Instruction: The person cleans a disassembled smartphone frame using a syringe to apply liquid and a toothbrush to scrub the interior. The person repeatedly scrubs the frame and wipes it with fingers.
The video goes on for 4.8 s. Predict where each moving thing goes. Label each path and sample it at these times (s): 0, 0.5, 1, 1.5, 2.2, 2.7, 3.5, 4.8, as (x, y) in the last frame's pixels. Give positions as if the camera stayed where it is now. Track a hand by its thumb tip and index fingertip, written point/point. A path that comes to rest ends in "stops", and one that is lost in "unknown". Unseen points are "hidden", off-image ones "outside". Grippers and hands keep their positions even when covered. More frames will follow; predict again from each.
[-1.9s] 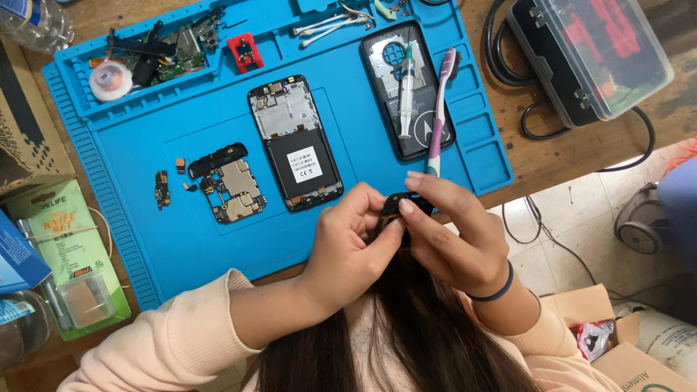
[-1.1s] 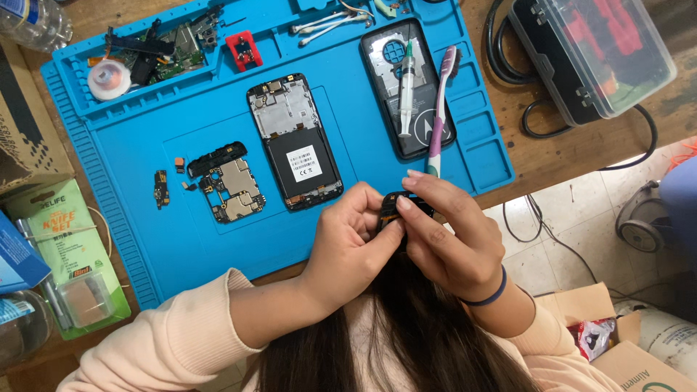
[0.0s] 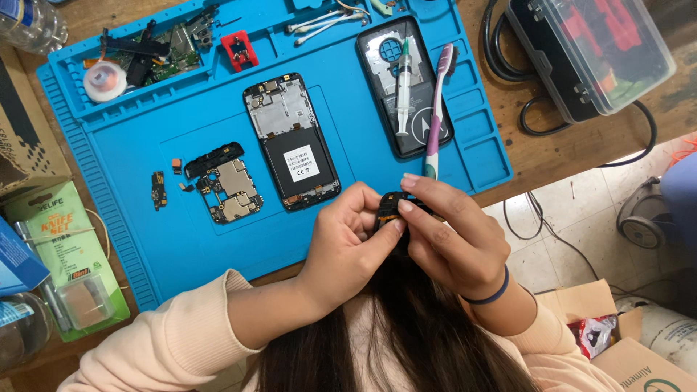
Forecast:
left hand: (396, 223)/(394, 218) (397, 223)/(394, 217) (395, 222)/(392, 215) (399, 222)/(394, 217) (399, 221)/(396, 218) (400, 223)/(397, 217) (400, 225)/(397, 218) (388, 209)/(400, 182)
right hand: (417, 210)/(394, 207) (418, 209)/(393, 208) (416, 214)/(398, 209) (412, 218)/(393, 213) (416, 219)/(395, 215) (416, 215)/(393, 213) (414, 218)/(394, 214) (446, 177)/(447, 186)

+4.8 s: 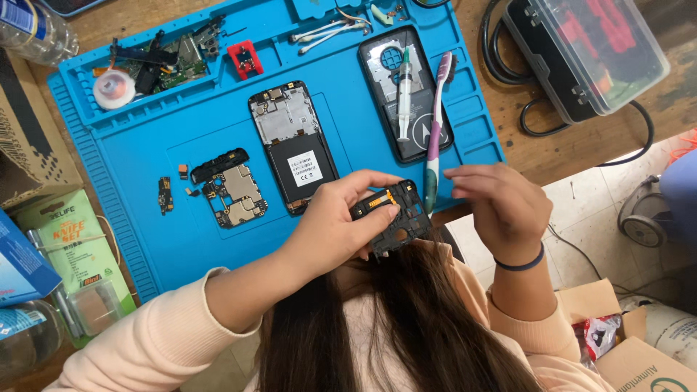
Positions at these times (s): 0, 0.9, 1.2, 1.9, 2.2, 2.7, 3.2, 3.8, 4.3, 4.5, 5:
purple, white and green toothbrush: (436, 128) (546, 192) (526, 192) (507, 189) (502, 194) (499, 194) (504, 192) (490, 185) (495, 190) (553, 176) (488, 106)
left hand: (393, 210)/(404, 184) (394, 208)/(394, 216) (392, 210)/(390, 220) (396, 213)/(389, 227) (395, 214)/(390, 228) (395, 213)/(389, 229) (395, 212)/(382, 232) (395, 209)/(393, 224) (395, 214)/(387, 232) (392, 207)/(378, 228) (388, 207)/(398, 200)
right hand: (449, 178)/(450, 187) (629, 174)/(620, 171) (591, 161)/(600, 154) (572, 162)/(576, 159) (557, 164)/(565, 165) (556, 163)/(564, 159) (566, 166)/(570, 162) (530, 159)/(542, 149) (535, 166)/(553, 156) (608, 174)/(630, 185) (447, 170)/(458, 143)

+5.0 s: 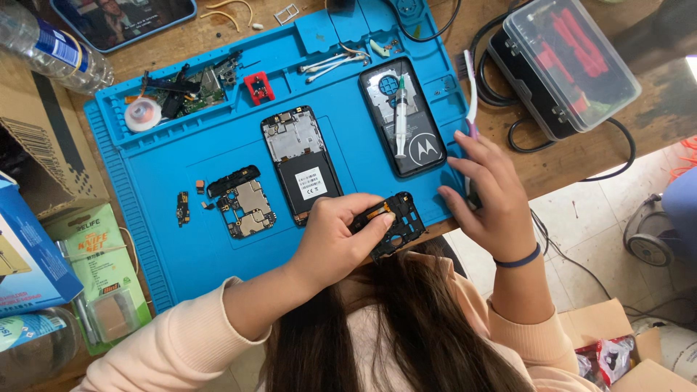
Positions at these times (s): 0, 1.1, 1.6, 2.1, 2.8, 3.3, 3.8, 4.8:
purple, white and green toothbrush: (472, 125) (472, 139) (472, 139) (472, 139) (472, 139) (472, 139) (471, 129) (617, 112)
clear syringe with green needle hub: (401, 118) (395, 127) (403, 136) (468, 250) (466, 243) (456, 183) (419, 147) (419, 147)
left hand: (387, 217)/(396, 211) (380, 208)/(390, 201) (381, 207)/(388, 200) (381, 204)/(386, 200) (383, 209)/(390, 205) (384, 208)/(390, 205) (386, 208)/(388, 203) (386, 208)/(389, 208)
right hand: (440, 183)/(449, 158) (397, 157)/(393, 116) (417, 169)/(402, 147) (515, 265)/(482, 271) (512, 255)/(478, 264) (482, 219)/(463, 202) (457, 173)/(469, 132) (641, 161)/(668, 139)

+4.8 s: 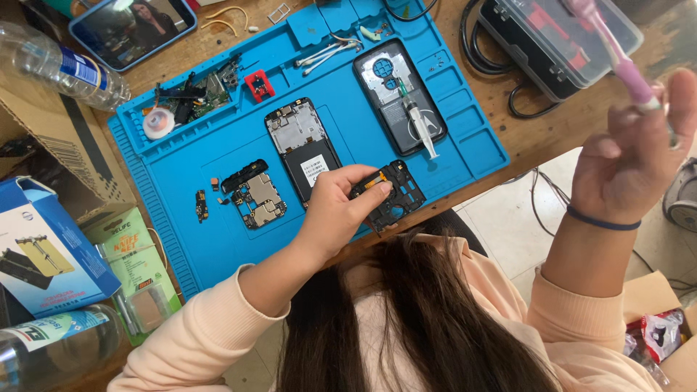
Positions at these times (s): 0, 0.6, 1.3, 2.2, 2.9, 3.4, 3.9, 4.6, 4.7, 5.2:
purple, white and green toothbrush: (621, 60) (508, 145) (491, 150) (487, 158) (510, 145) (511, 148) (485, 154) (504, 150) (489, 151) (492, 149)
left hand: (389, 183)/(392, 184) (391, 186)/(394, 189) (392, 189)/(395, 198) (390, 192)/(375, 214) (396, 195)/(395, 215) (391, 192)/(399, 199) (388, 193)/(392, 205) (386, 190)/(388, 201) (384, 190)/(389, 201) (388, 194)/(390, 207)
right hand: (653, 109)/(682, 82) (541, 124)/(553, 109) (523, 136)/(539, 120) (529, 145)/(538, 129) (554, 123)/(564, 115) (552, 127)/(561, 117) (524, 134)/(531, 121) (557, 128)/(562, 123) (535, 131)/(541, 124) (537, 128)/(545, 122)

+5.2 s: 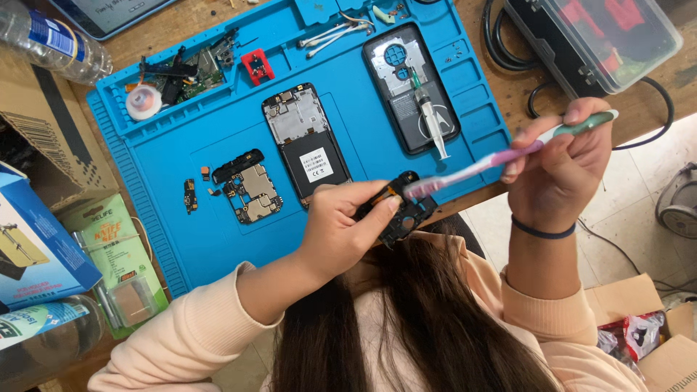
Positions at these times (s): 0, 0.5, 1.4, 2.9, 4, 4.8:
black plastic phone frame: (399, 207) (396, 204) (389, 195) stops
purple, white and green toothbrush: (511, 155) (499, 153) (480, 99) stops
left hand: (395, 198)/(396, 212) (391, 195)/(391, 208) (386, 182)/(394, 174) (384, 189)/(394, 176) stops
right hand: (562, 135)/(571, 128) (551, 137)/(560, 125) (499, 150)/(467, 118) (422, 191)/(403, 185) (412, 186)/(396, 181) (414, 192)/(396, 181)

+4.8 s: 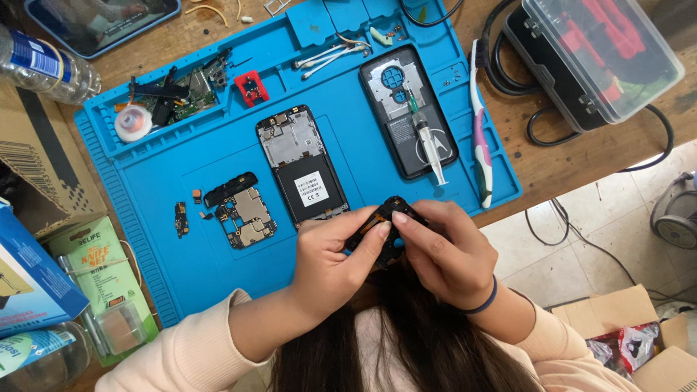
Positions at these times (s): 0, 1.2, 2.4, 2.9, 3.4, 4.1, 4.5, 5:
black plastic phone frame: (390, 229) (396, 251) (393, 251) (393, 247) (398, 229) (425, 234) stops
left hand: (384, 224)/(393, 214) (398, 246)/(405, 245) (395, 242)/(404, 242) (394, 236)/(403, 237) (389, 226)/(378, 226) (412, 253)/(406, 246) stops
right hand: (410, 227)/(392, 217) (413, 240)/(408, 223) (411, 238)/(407, 223) (410, 233)/(408, 217) (407, 225)/(411, 204) (412, 223)/(413, 200) (416, 225)/(417, 210) (414, 223)/(416, 209)

